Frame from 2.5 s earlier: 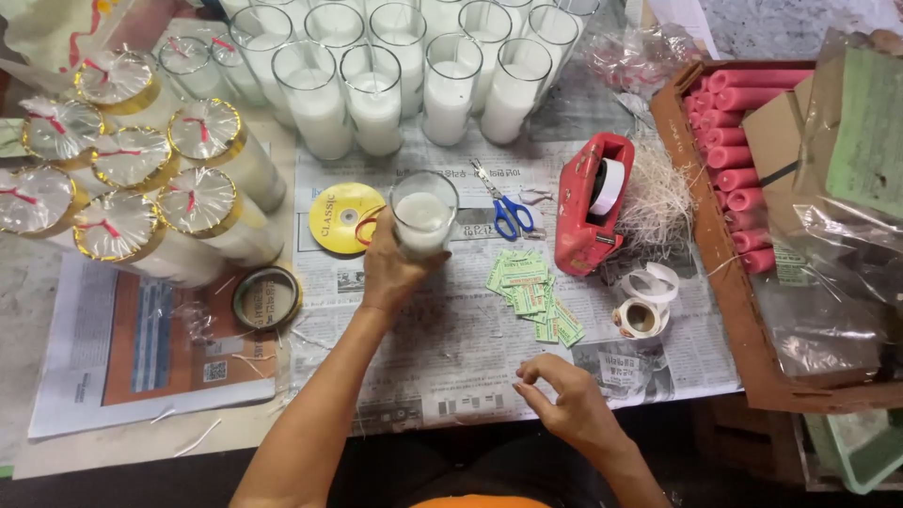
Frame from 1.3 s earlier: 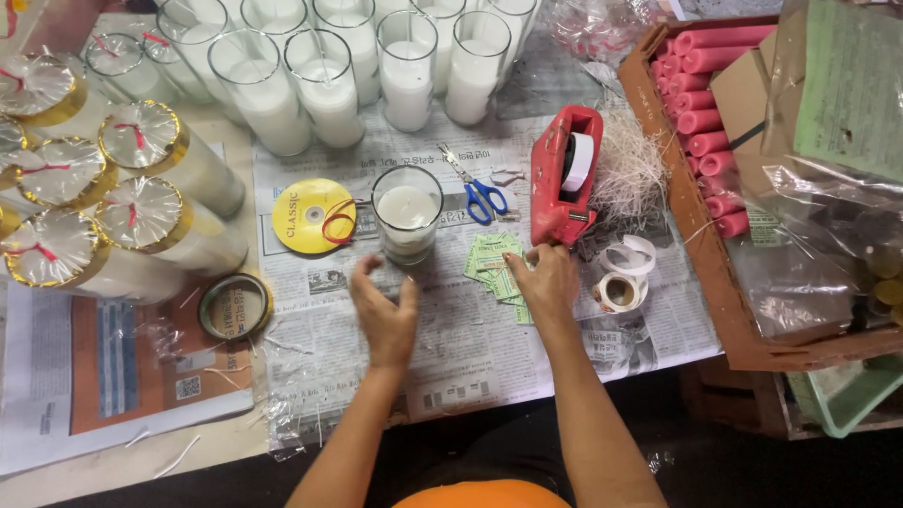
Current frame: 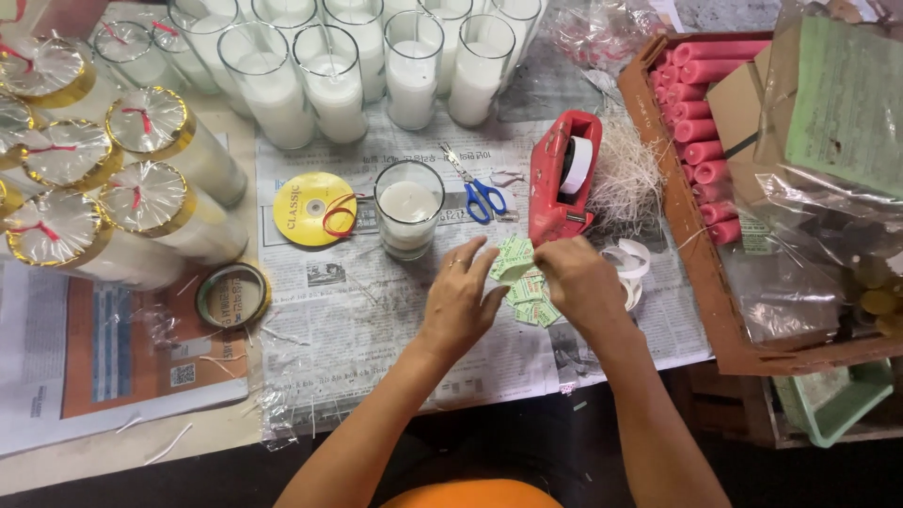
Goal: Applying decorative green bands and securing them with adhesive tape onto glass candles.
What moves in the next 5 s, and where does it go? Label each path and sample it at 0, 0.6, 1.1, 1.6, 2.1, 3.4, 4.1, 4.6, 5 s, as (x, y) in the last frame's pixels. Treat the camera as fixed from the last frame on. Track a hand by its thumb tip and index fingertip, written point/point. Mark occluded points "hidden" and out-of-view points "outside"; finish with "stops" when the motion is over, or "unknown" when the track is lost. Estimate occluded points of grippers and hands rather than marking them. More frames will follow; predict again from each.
white candle in clear glass: (408, 210) (408, 210) (403, 203) (421, 230) (417, 236) (375, 259) stops
green paper label: (516, 267) (478, 255) (537, 280) (464, 274) (425, 274) (431, 248) stops
small metal razor blade: (505, 217) (505, 217) (505, 217) (505, 217) (505, 217) (505, 217) (499, 216) (498, 214) (387, 234)
left hand: (505, 289)/(498, 250) (453, 279)/(443, 265) (437, 238)/(380, 199) (420, 237)/(433, 227) (374, 240)/(417, 211) (356, 267)/(382, 254) stops
right hand: (541, 263)/(534, 263) (496, 266)/(498, 265) (552, 294)/(560, 292) (485, 268)/(489, 266) (453, 270)/(459, 269) (518, 246)/(516, 243) (516, 211)/(509, 213) (511, 217)/(506, 213) (394, 239)/(387, 234)

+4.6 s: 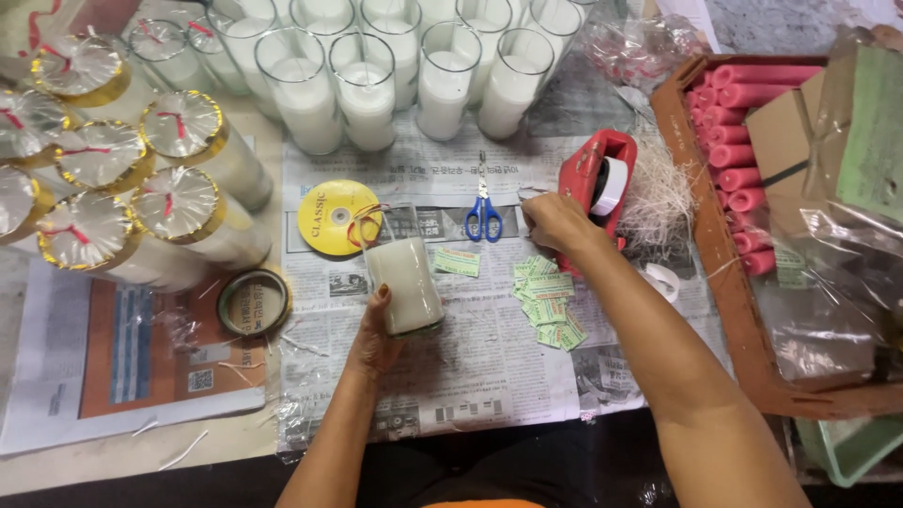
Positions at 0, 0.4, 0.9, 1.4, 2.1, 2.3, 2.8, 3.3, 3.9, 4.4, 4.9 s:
white candle in clear glass: (401, 275) (404, 272) (403, 269) (403, 268) (404, 268) (405, 269) (403, 270) (404, 270) (409, 270) (414, 271) (418, 268)
green paper label: (456, 262) (456, 262) (456, 262) (456, 262) (456, 262) (456, 262) (456, 261) (457, 257) (409, 297) (417, 294) (427, 293)
small metal razor blade: (525, 230) (420, 250) (414, 280) (415, 292) (516, 221) (520, 224) (533, 230) stops
left hand: (388, 281)/(409, 265) (386, 277)/(407, 266) (387, 272)/(405, 265) (384, 268)/(408, 264) (384, 269)/(408, 264) (383, 271)/(404, 266) (382, 271)/(405, 265) (381, 270)/(409, 261) (365, 276)/(416, 261) (406, 294)/(410, 262) (446, 288)/(407, 252)
right hand: (537, 233)/(532, 229) (423, 254)/(416, 248) (423, 282)/(420, 279) (421, 293)/(421, 290) (517, 232)/(513, 220) (511, 226)/(510, 216) (469, 275)/(477, 256) (482, 254)/(478, 247) (429, 285)/(423, 277) (429, 283)/(427, 270) (452, 265)/(456, 253)

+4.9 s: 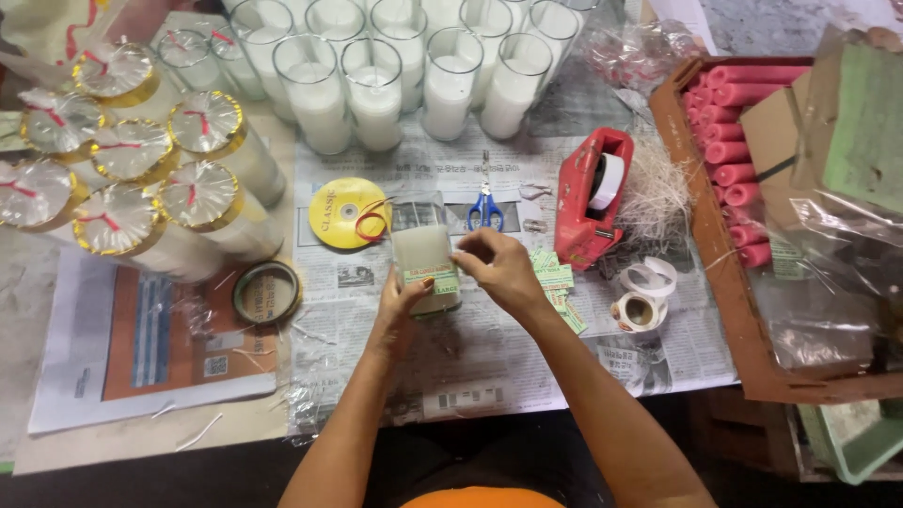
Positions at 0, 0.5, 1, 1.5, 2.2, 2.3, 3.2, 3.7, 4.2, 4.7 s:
white candle in clear glass: (423, 258) (436, 246) (432, 243) (435, 247) (444, 255) (444, 257) (449, 248) (440, 264) stops
green paper label: (432, 281) (448, 266) (445, 265) (449, 271) (454, 283) (451, 282) (473, 282) stops
left hand: (449, 275)/(413, 246) (444, 268)/(430, 236) (437, 268)/(426, 235) (437, 272)/(433, 244) (463, 284)/(439, 249) (461, 288)/(438, 251) (456, 281)/(441, 246) (453, 295)/(429, 253) (463, 302)/(433, 251) (458, 302)/(431, 251)
right hand: (455, 256)/(459, 245) (615, 231)/(616, 231) (615, 246)/(613, 246) (574, 261)/(575, 261) (475, 272)/(477, 281) (472, 283)/(476, 284) (447, 326)/(486, 248) (498, 300)/(512, 234) (609, 230)/(610, 225) (601, 254)/(600, 256)

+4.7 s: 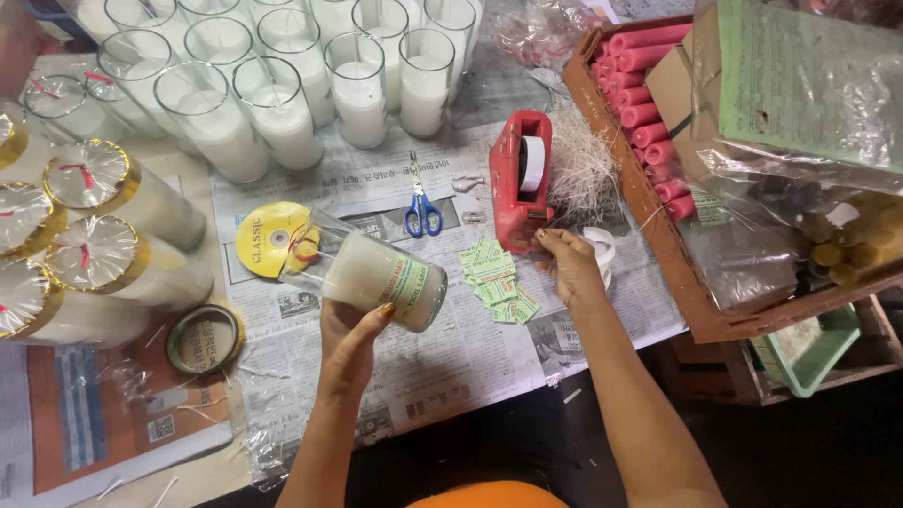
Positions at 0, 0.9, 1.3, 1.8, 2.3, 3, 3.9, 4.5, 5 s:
white candle in clear glass: (370, 274) (348, 267) (350, 272) (348, 266) (350, 258) (374, 241) (380, 236) stops
green paper label: (406, 284) (406, 265) (411, 260) (409, 257) (395, 268) hidden hidden hidden hidden
white roll of stickers: (581, 281) (581, 281) (581, 281) (581, 281) (581, 281) (588, 277) (596, 272) (613, 277) (599, 276)
left hand: (397, 309)/(363, 261) (406, 299)/(323, 253) (410, 300)/(303, 259) (398, 302)/(303, 258) (390, 276)/(332, 240) (410, 278)/(343, 217) (578, 290)/(577, 283) (605, 281)/(612, 279) (596, 261)/(597, 260)
right hand: (539, 232)/(539, 234) (434, 284)/(428, 301) (419, 279)/(425, 302) (403, 285)/(425, 305) (411, 329)/(423, 327) (633, 251)/(631, 245) (621, 282)/(629, 278) (622, 283)/(619, 279) (625, 284)/(622, 276)

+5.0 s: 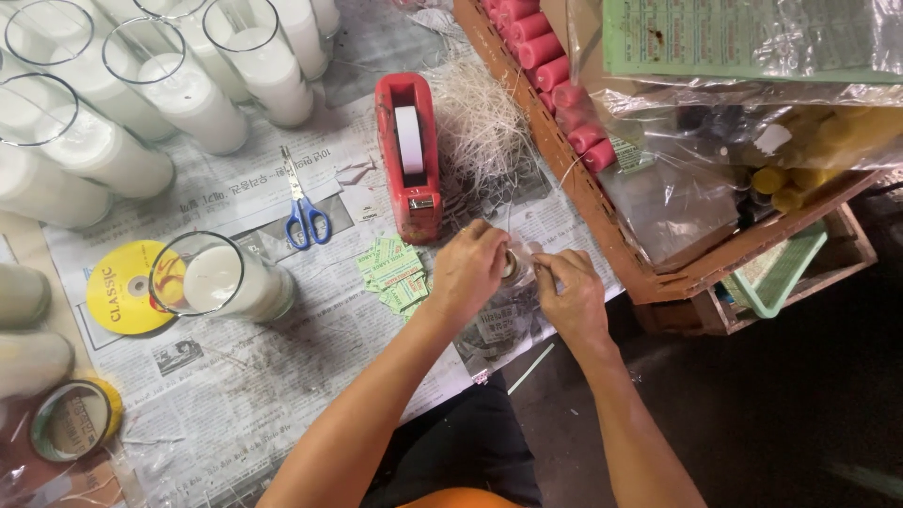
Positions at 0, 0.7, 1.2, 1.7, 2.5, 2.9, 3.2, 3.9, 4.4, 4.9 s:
white candle in clear glass: (227, 279) (227, 279) (227, 279) (231, 273) (275, 327) (270, 329) (265, 336) (237, 284) stops
small round brown sticker: hidden hidden (407, 295) (349, 328) (278, 311) (276, 309) (266, 320) hidden hidden hidden
gold tape roll: (76, 419) (76, 419) (76, 419) (76, 419) (76, 419) (76, 419) (76, 419) (76, 419) (76, 418) (96, 410)
left hand: (505, 247)/(507, 245) (403, 279)/(409, 280) (326, 344)/(323, 331) (262, 299)/(206, 235) (207, 288)/(272, 261) (205, 289)/(264, 262) (202, 294)/(261, 266) (238, 322)/(202, 244) (117, 431)/(96, 422) (85, 445)/(89, 430)
right hand: (540, 268)/(534, 261) (436, 267)/(430, 276) (415, 300)/(418, 294) (360, 330)/(363, 329) (287, 309)/(290, 307) (284, 304)/(291, 306) (265, 316)/(278, 317) (250, 325)/(263, 236) (248, 319)/(273, 234) (327, 333)/(340, 279)

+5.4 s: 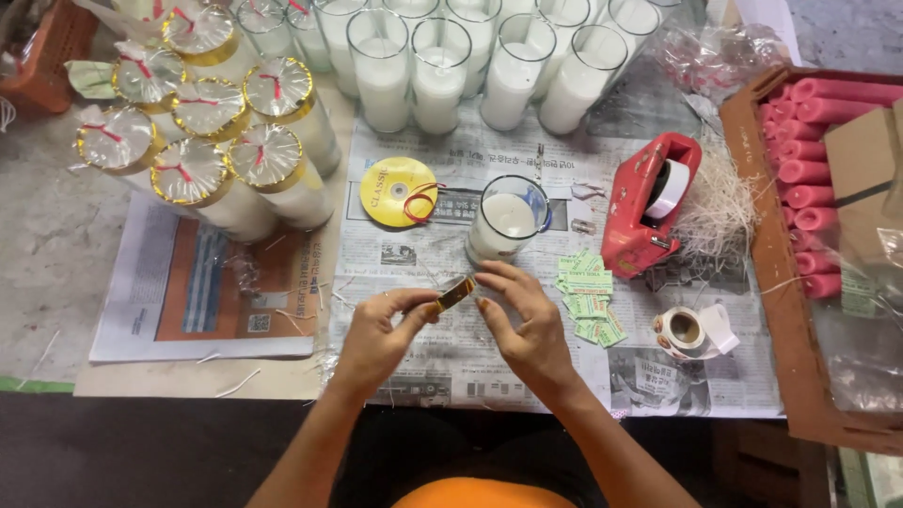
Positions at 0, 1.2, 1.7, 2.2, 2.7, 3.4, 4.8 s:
gold tape roll: (454, 294) (453, 290) (462, 300) (409, 238) (401, 208) (405, 206) (417, 203)
left hand: (433, 308)/(445, 298) (484, 309)/(476, 301) (490, 317)/(483, 312) (436, 262)/(417, 269) (433, 234)/(413, 236) (441, 233)/(420, 235) (443, 238)/(426, 235)
right hand: (479, 302)/(473, 276) (491, 299)/(489, 298) (494, 310)/(495, 307) (554, 254)/(559, 256) (546, 249)/(550, 250) (550, 247)/(556, 247) (547, 227)/(551, 226)

